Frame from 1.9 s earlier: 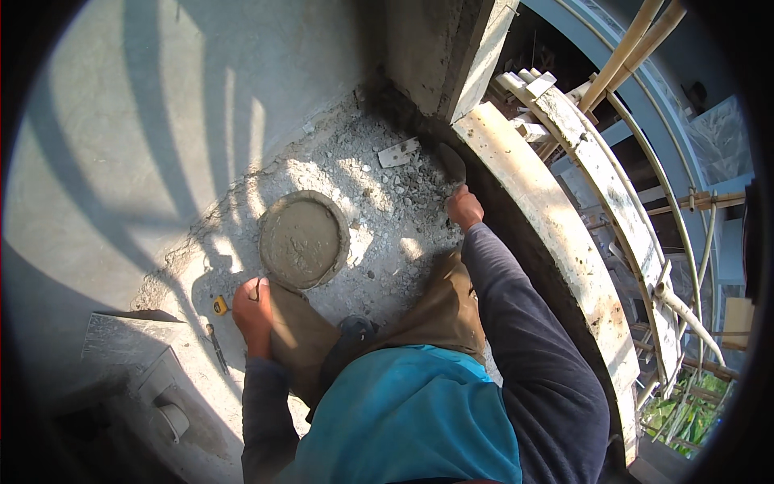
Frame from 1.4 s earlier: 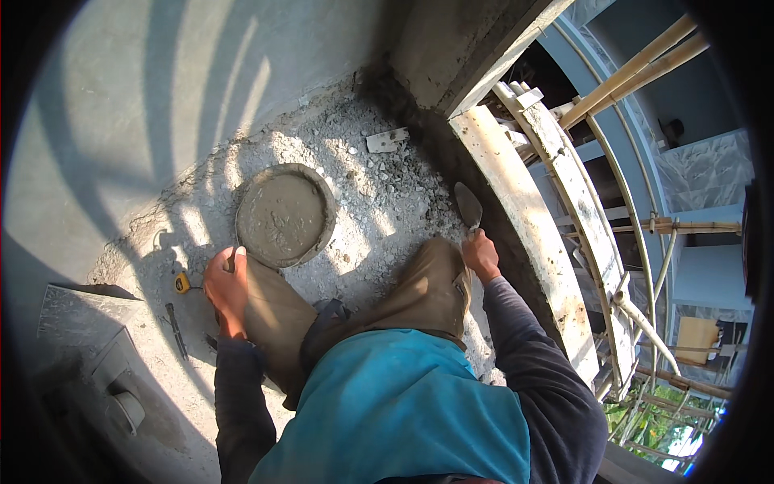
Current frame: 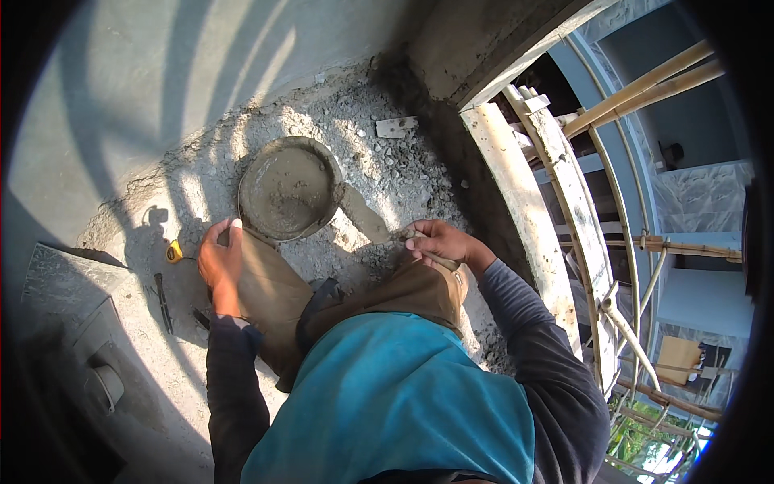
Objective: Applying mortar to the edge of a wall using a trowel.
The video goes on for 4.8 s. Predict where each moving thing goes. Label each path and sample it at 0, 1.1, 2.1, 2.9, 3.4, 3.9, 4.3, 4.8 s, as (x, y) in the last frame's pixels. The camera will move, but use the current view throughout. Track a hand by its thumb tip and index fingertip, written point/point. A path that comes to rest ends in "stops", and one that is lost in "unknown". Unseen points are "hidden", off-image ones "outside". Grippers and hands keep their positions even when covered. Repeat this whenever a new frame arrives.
metal trowel with wooden handle: (369, 221) (472, 209) (478, 203) (472, 181) (466, 195) (471, 180) (499, 212) (421, 184)
right hand: (410, 239)/(406, 240) (472, 234)/(476, 231) (474, 224)/(482, 219) (468, 206)/(478, 200) (465, 223)/(471, 215) (464, 206)/(475, 196) (485, 240)/(498, 232) (442, 226)/(448, 207)

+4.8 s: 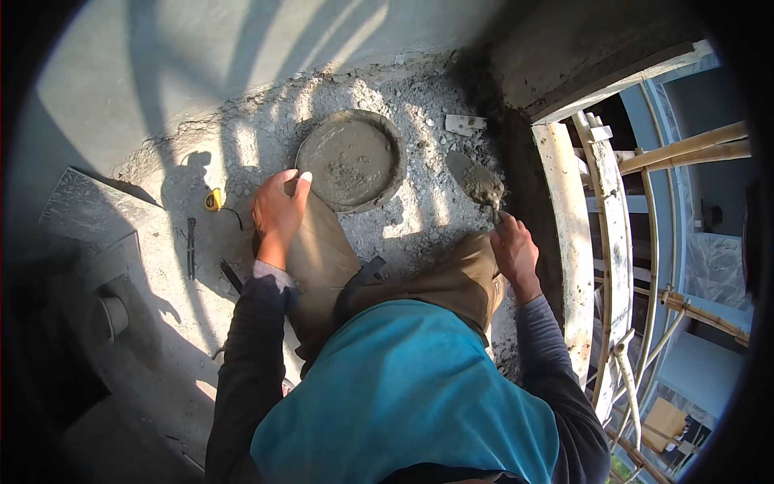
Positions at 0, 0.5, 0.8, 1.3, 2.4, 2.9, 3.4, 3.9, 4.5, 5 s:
metal trowel with wooden handle: (481, 185) (356, 182) (381, 172) (464, 195) (524, 239) (533, 240) (529, 241) (487, 244) (527, 244) (533, 246)
left hand: (307, 173)/(291, 170) (298, 180)/(284, 179) (309, 183)/(297, 180) (321, 229)/(308, 217) (248, 209)/(232, 146) (327, 209)/(316, 172) (317, 225)/(300, 200) (283, 214)/(272, 194) (320, 242)/(309, 213) (303, 256)/(291, 228)
right hand: (493, 231)/(502, 214) (379, 183)/(384, 177) (405, 202)/(414, 189) (483, 249)/(493, 234) (522, 267)/(530, 262) (530, 266)/(537, 264) (521, 268)/(533, 262) (523, 271)/(515, 269) (525, 267)/(532, 263) (526, 269)/(535, 267)

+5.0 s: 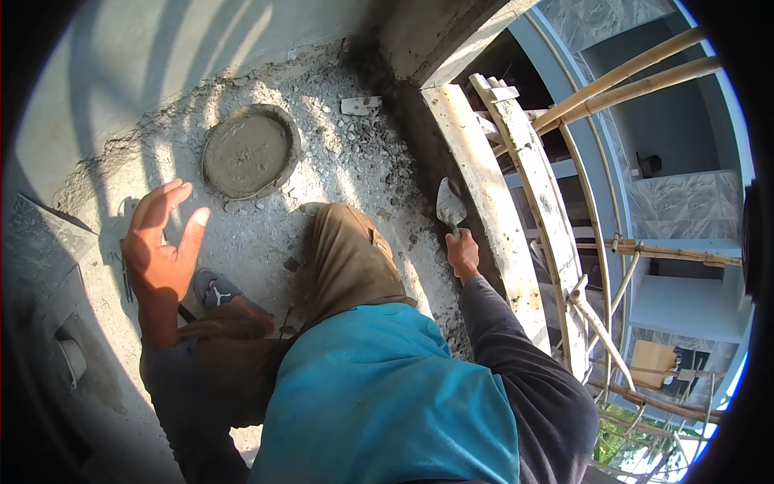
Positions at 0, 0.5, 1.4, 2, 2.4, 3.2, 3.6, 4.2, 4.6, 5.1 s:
metal trowel with wooden handle: (451, 207) (419, 203) (345, 171) (263, 148) (307, 150) (438, 189) (440, 189) (438, 170) (442, 173) (439, 181)
left hand: (195, 210)/(182, 183) (201, 196)/(190, 173) (174, 170)/(153, 150) (121, 190)/(115, 180) (119, 178)/(124, 169) (131, 186)/(131, 176) (145, 170)/(141, 160) (147, 165)/(144, 155) (146, 161)/(149, 150) (154, 160)/(153, 149)
right hand: (448, 231)/(459, 228) (428, 238)/(439, 227) (379, 197)/(384, 178) (283, 161)/(288, 149) (335, 177)/(343, 163) (454, 215)/(449, 218) (443, 213)/(453, 207) (438, 189)/(446, 187) (440, 194)/(452, 192) (434, 209)/(448, 204)

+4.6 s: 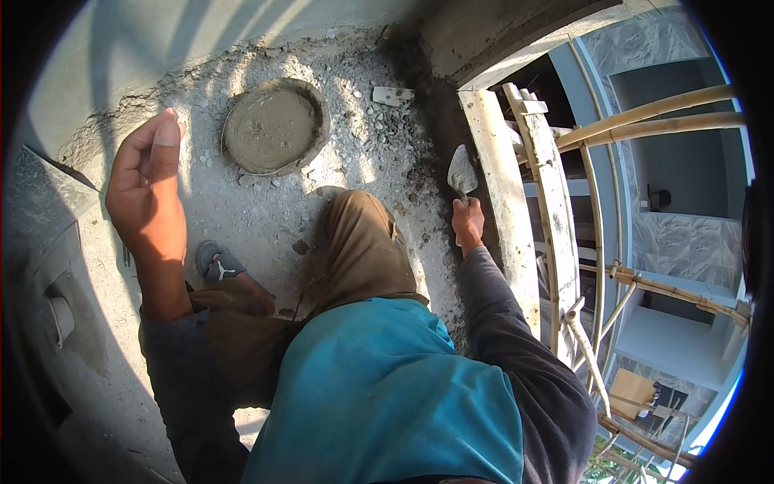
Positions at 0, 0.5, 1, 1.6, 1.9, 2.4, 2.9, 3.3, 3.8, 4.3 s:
metal trowel with wooden handle: (462, 175) (458, 184) (438, 187) (461, 197) (466, 198) (467, 198) (403, 211) (439, 217) (446, 197) (323, 122)
left hand: (162, 127)/(165, 115) (172, 127)/(171, 114) (162, 130)/(160, 120) (172, 128)/(170, 117) (169, 128)/(170, 114) (170, 126)/(168, 114) (155, 132)/(157, 121) (174, 122)/(172, 111) (170, 133)/(168, 117) (123, 122)/(138, 112)
right hand: (457, 196)/(469, 196) (449, 210)/(464, 208) (457, 220)/(450, 220) (457, 218)/(466, 215) (462, 221)/(472, 219) (456, 226)/(470, 223) (434, 238)/(430, 234) (456, 250)/(454, 251) (448, 222)/(456, 218) (360, 133)/(365, 120)

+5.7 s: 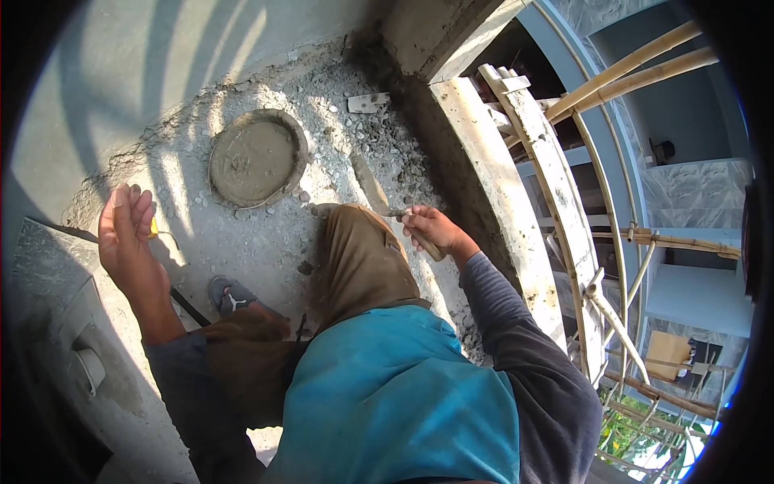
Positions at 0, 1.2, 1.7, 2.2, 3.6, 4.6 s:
metal trowel with wooden handle: (374, 191) (257, 162) (296, 144) (457, 205) (290, 150) (421, 196)
left hand: (114, 195)/(123, 187) (129, 181)/(130, 174) (121, 188)/(128, 180) (129, 182)/(137, 174) (133, 185)/(137, 179) (134, 178)/(141, 172)
right hand: (404, 214)/(400, 215) (272, 175)/(281, 171) (322, 168)/(332, 161) (470, 230)/(466, 235) (321, 172)/(331, 164) (436, 223)/(440, 223)

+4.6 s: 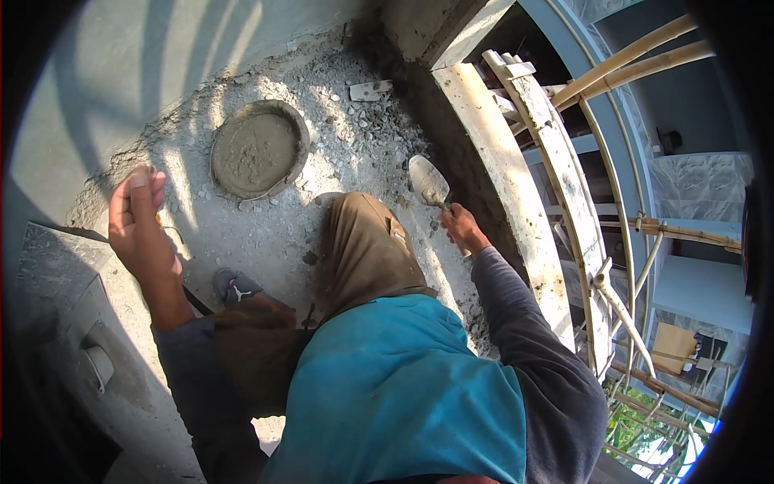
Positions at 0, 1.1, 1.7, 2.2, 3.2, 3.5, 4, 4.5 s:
metal trowel with wooden handle: (429, 184) (419, 183) (453, 220) (465, 203) (479, 198) (422, 203) (454, 189) (485, 183)
right hand: (444, 211)/(449, 211) (446, 213)/(449, 211) (471, 248)/(469, 251) (471, 223)/(472, 226) (474, 227)/(485, 223) (453, 233)/(448, 232) (464, 220)/(467, 219) (476, 210)/(490, 208)

